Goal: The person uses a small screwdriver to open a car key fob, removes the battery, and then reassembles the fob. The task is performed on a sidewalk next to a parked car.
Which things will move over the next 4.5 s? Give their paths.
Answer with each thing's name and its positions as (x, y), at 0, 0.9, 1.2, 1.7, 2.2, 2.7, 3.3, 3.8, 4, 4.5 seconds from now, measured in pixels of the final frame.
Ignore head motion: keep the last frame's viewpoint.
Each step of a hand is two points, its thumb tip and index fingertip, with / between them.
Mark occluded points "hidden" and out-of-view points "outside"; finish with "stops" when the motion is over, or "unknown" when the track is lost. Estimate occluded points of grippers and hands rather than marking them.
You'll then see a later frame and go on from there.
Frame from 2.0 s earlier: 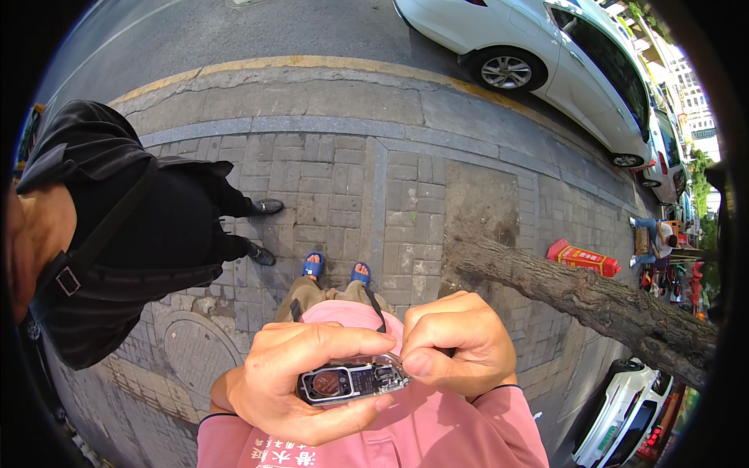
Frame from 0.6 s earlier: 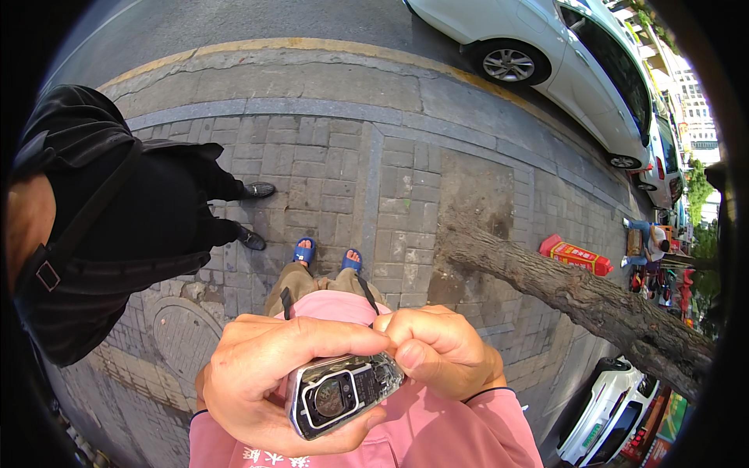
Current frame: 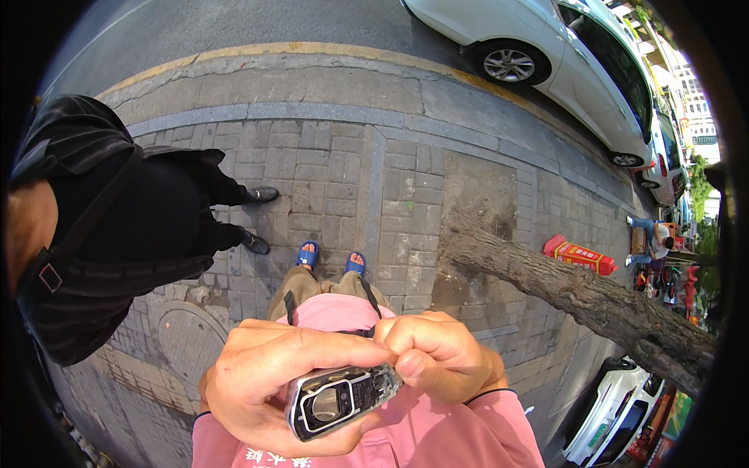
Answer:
black and silver car key fob: (343, 399) (334, 359) (334, 367) (330, 368) (321, 371) (332, 337) (337, 344) (346, 396) (349, 401) (367, 412)
small black-handled screwdriver: hidden (424, 346) (417, 353) (415, 354) (408, 357) (425, 357) (430, 362) (422, 373) (424, 374) (446, 383)
left hand: (372, 414)/(377, 353) (359, 379)/(350, 320) (359, 386)/(362, 342) (358, 381)/(343, 330) (356, 389)/(352, 346) (360, 377)/(378, 313) (366, 387)/(381, 317) (368, 407)/(385, 364) (370, 407)/(391, 371) (374, 399)/(399, 384)
right hand: (395, 364)/(402, 373) (387, 354)/(393, 351) (392, 363)/(398, 357) (389, 364)/(396, 363) (388, 364)/(396, 370) (398, 319)/(396, 364) (404, 323)/(406, 366) (417, 379)/(417, 391) (417, 383)/(417, 392) (419, 405)/(418, 392)

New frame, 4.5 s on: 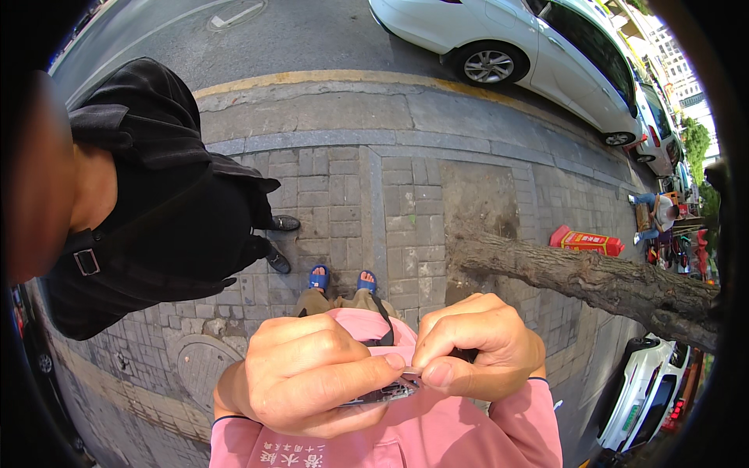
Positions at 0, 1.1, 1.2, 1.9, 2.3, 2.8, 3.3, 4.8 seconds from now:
black and silver car key fob: (374, 392) (366, 378) (365, 377) (360, 373) (327, 365) (332, 364) (330, 361) (337, 347)
small black-handled screwdriver: (445, 360) (433, 357) (432, 355) (434, 350) (432, 352) (429, 389) (414, 382) (435, 364)
left hand: (382, 383)/(398, 360) (386, 381)/(394, 345) (383, 381)/(391, 345) (373, 375)/(388, 344) (350, 361)/(345, 329) (354, 360)/(353, 327) (354, 356)/(355, 325) (360, 350)/(364, 304)
right hand: (422, 381)/(421, 373) (419, 368)/(431, 363) (417, 367)/(431, 362) (417, 357)/(431, 355) (439, 353)/(433, 341) (426, 382)/(437, 374) (414, 379)/(427, 372) (434, 365)/(451, 348)

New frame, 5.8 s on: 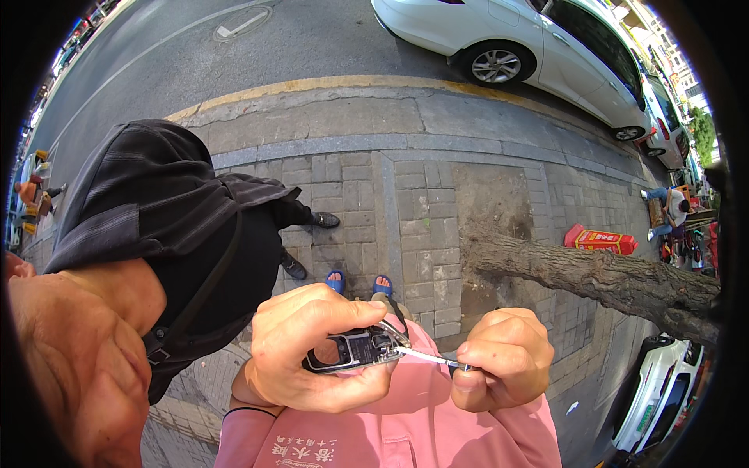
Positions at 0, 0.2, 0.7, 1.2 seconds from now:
black and silver car key fob: (353, 349) (352, 344) (363, 335) (324, 344)
small black-handled screwdriver: (445, 362) (444, 355) (458, 312) (447, 321)
left hand: (372, 353)/(376, 311) (372, 352)/(374, 306) (383, 344)/(388, 297) (309, 397)/(361, 339)
right hand: (449, 363)/(460, 348) (449, 352)/(458, 341) (482, 303)/(460, 297) (464, 335)/(461, 327)

